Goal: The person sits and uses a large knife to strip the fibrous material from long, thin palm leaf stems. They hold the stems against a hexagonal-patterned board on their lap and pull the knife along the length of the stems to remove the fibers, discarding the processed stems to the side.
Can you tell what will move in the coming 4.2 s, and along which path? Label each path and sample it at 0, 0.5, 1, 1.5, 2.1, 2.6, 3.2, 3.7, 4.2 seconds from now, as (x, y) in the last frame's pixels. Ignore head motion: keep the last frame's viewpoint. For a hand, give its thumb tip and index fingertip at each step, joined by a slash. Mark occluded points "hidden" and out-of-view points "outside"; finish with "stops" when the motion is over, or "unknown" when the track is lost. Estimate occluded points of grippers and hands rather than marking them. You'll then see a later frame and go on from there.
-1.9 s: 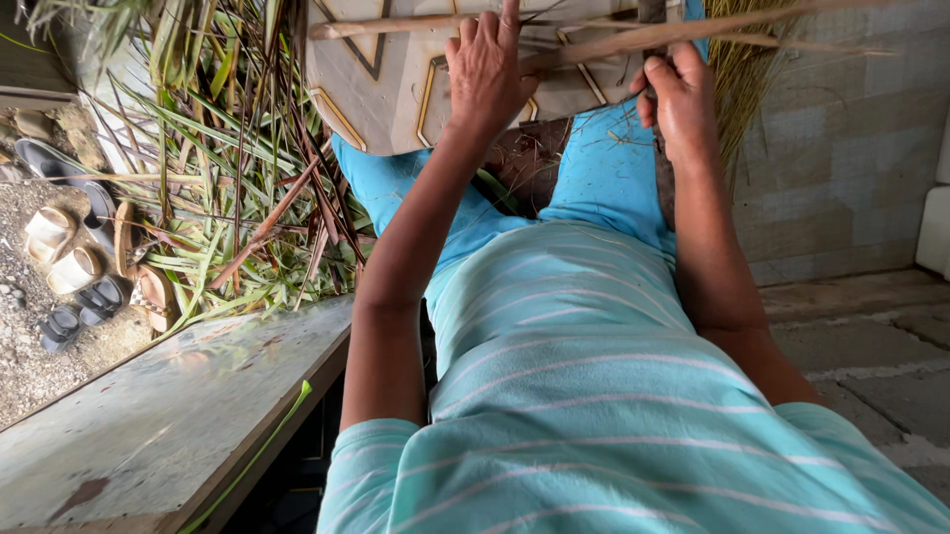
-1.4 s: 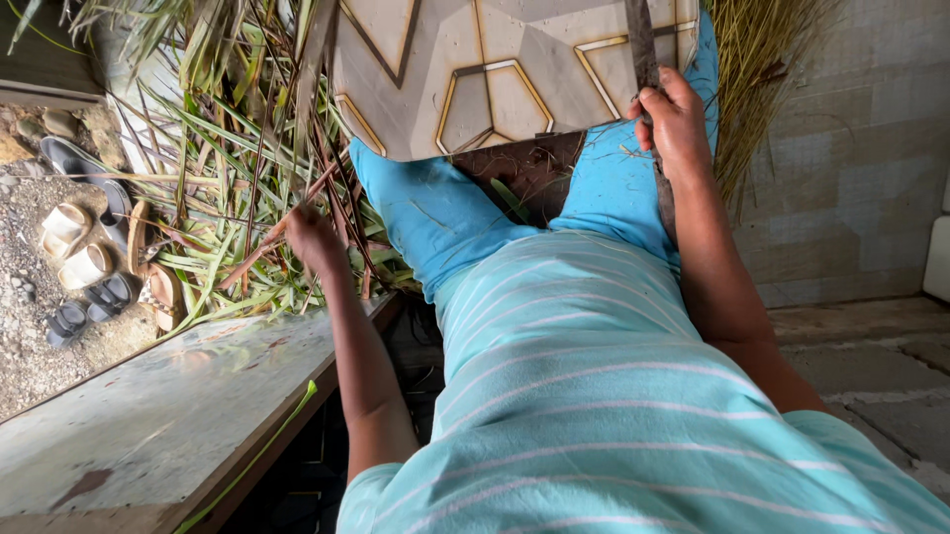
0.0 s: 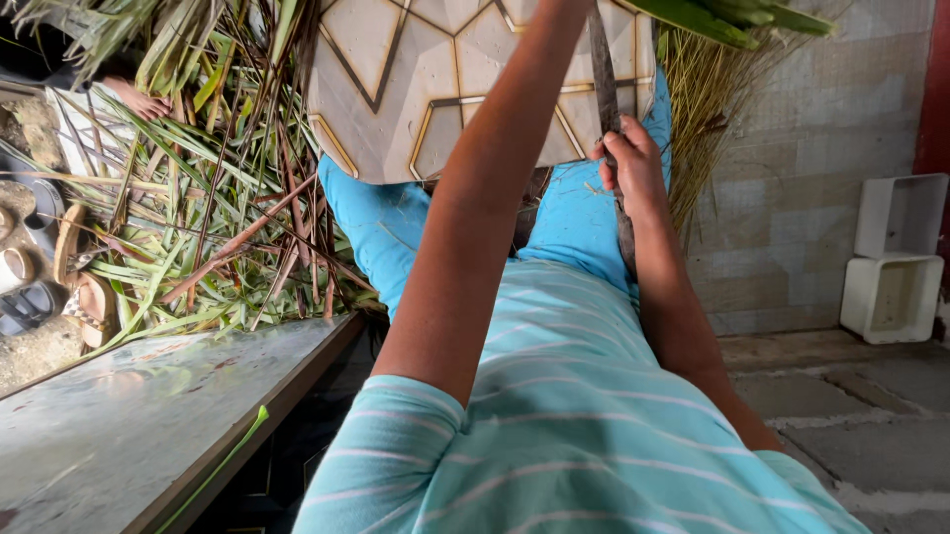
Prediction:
large knife: (610, 126) (608, 112) (610, 107) (638, 129) (601, 154) (535, 176) (546, 153) (585, 152) (598, 156)
brown palm leaf stem: hidden hidden (748, 106) (576, 91) (596, 123) (577, 131) (591, 135) (589, 142) (576, 150)
right hand: (608, 134)/(602, 124) (604, 127)/(604, 131) (615, 134)/(612, 135) (637, 148)/(636, 108) (604, 168)/(595, 146) (551, 196)/(528, 162) (560, 174)/(552, 176) (584, 157)/(575, 159) (593, 153)/(591, 161)

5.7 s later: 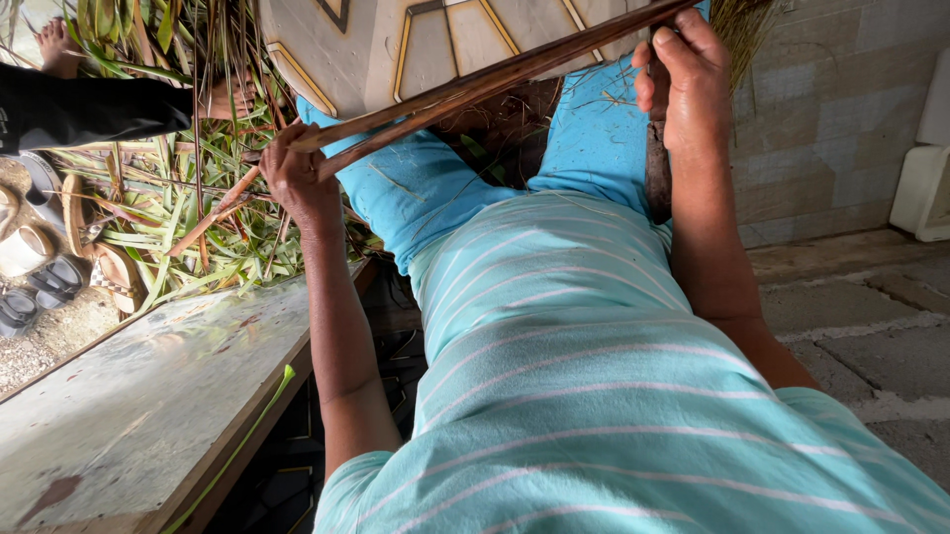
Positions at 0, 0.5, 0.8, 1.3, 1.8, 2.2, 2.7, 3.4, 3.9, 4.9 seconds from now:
large knife: (659, 74) (663, 76) (678, 72) (690, 75) (715, 69) (739, 66) (773, 29) outside outside (558, 73)
brown palm leaf stem: (512, 74) (493, 79) (480, 92) (488, 102) (475, 98) (471, 111) (458, 81) (424, 118) (459, 98) (574, 76)
left hand: (315, 138)/(317, 126) (301, 138)/(297, 122) (275, 150)/(277, 140) (252, 174)/(261, 167) (223, 189)/(226, 179) (203, 205)/(200, 197) (171, 255)/(174, 242) (195, 293)/(176, 297) (459, 87)/(442, 59) (559, 106)/(562, 123)
right hand: (657, 32)/(658, 46) (666, 30)/(661, 37) (683, 23)/(689, 39) (699, 18)/(702, 25) (729, 2)/(732, 12) outside/(765, 1) outside outside (708, 24)/outside (581, 109)/(561, 59)

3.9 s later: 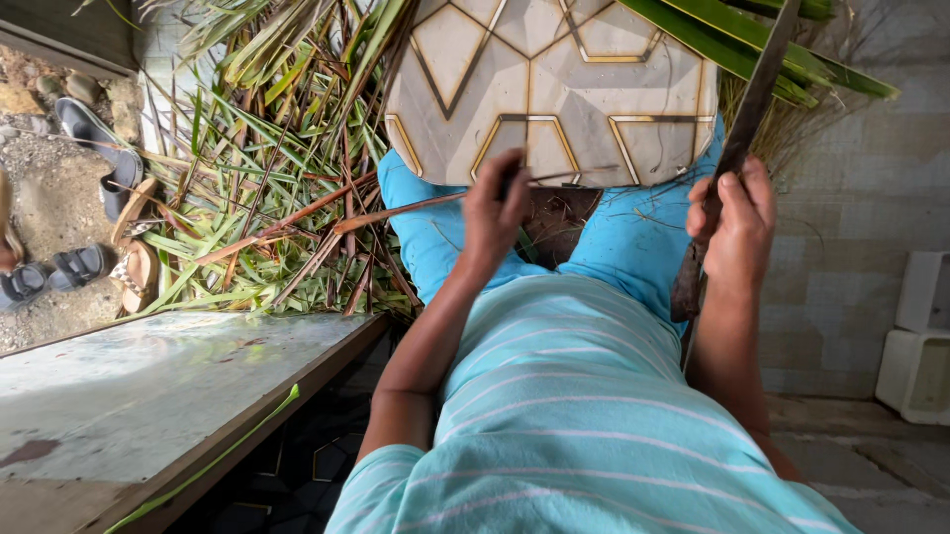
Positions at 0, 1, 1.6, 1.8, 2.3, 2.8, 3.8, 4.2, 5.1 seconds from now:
large knife: (736, 148) (611, 184) (685, 171) (693, 169) (765, 197) (824, 223) (631, 173) (674, 180) (737, 203)
brown palm leaf stem: (527, 185) (623, 188) (630, 206) (609, 211) (570, 198) (559, 192) (646, 163) (646, 185) (552, 185)
left hand: (529, 178)/(522, 156) (607, 207)/(607, 220) (561, 254)/(578, 244) (510, 271)/(528, 263) (370, 269)/(376, 261) (195, 263)/(213, 244) (613, 196)/(617, 176) (585, 230)/(600, 200) (343, 228)/(347, 220)
right hand: (726, 177)/(726, 156) (624, 212)/(614, 174) (685, 179)/(671, 154) (695, 166)/(680, 141) (787, 135)/(790, 142) (900, 143)/(886, 156) (635, 193)/(620, 167) (675, 176)/(660, 150) (756, 154)/(757, 151)

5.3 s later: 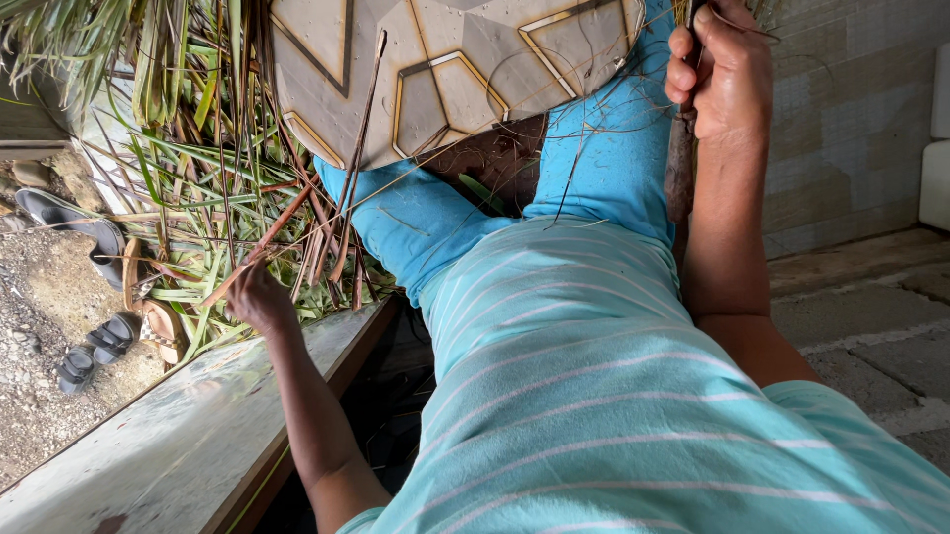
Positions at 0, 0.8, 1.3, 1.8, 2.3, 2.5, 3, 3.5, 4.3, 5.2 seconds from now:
large knife: (689, 82) (626, 77) (590, 88) (565, 96) (533, 113) (537, 106) (596, 71) (595, 53) (551, 86) (595, 65)
brown palm leaf stem: (468, 131) (251, 190) (470, 148) (528, 130) (519, 132) (518, 133) (496, 158) (430, 128) (520, 111) (516, 155)
left hand: (259, 263)/(259, 256) (244, 211)/(224, 203) (528, 192)/(536, 161) (515, 151)/(516, 130) (511, 157)/(515, 135) (509, 162)/(506, 145) (469, 204)/(475, 181) (415, 173)/(422, 169) (507, 161)/(498, 134) (448, 216)/(459, 196)
right hand: (699, 7)/(697, 10) (624, 78)/(602, 41) (591, 88)/(590, 88) (571, 115)/(551, 75) (549, 128)/(525, 110) (553, 121)/(555, 127) (576, 54)/(570, 57) (597, 50)/outside (555, 99)/(546, 97) (583, 86)/(602, 8)

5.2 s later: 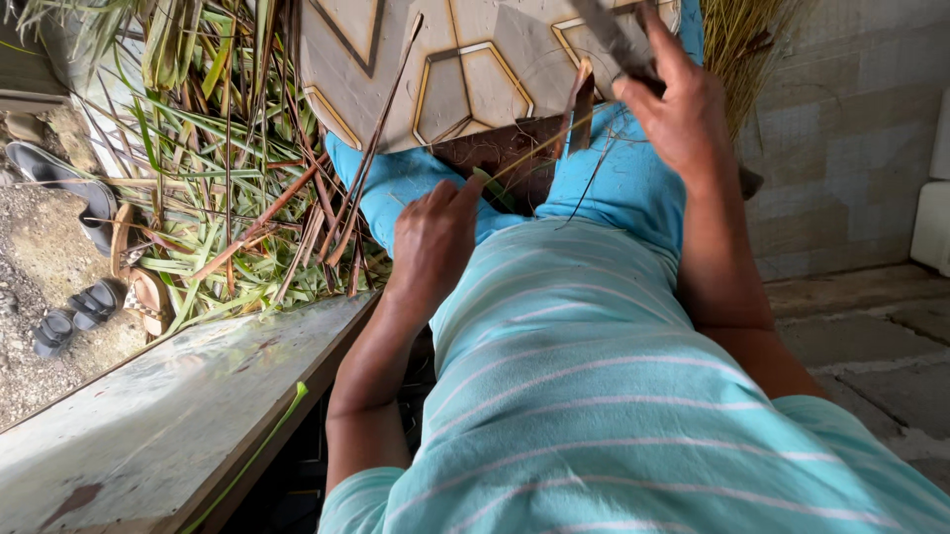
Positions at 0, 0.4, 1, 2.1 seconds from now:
large knife: (632, 62) (711, 70) (822, 135) (732, 156)
brown palm leaf stem: (542, 145) (670, 75) (805, 123) hidden
left hand: (465, 201)/(479, 181) (611, 44)/(612, 19) (621, 117)/(579, 39) (651, 112)/(665, 112)
right hand: (616, 83)/(648, 4) (683, 101)/(682, 90) (820, 112)/(819, 115) (714, 162)/(716, 166)

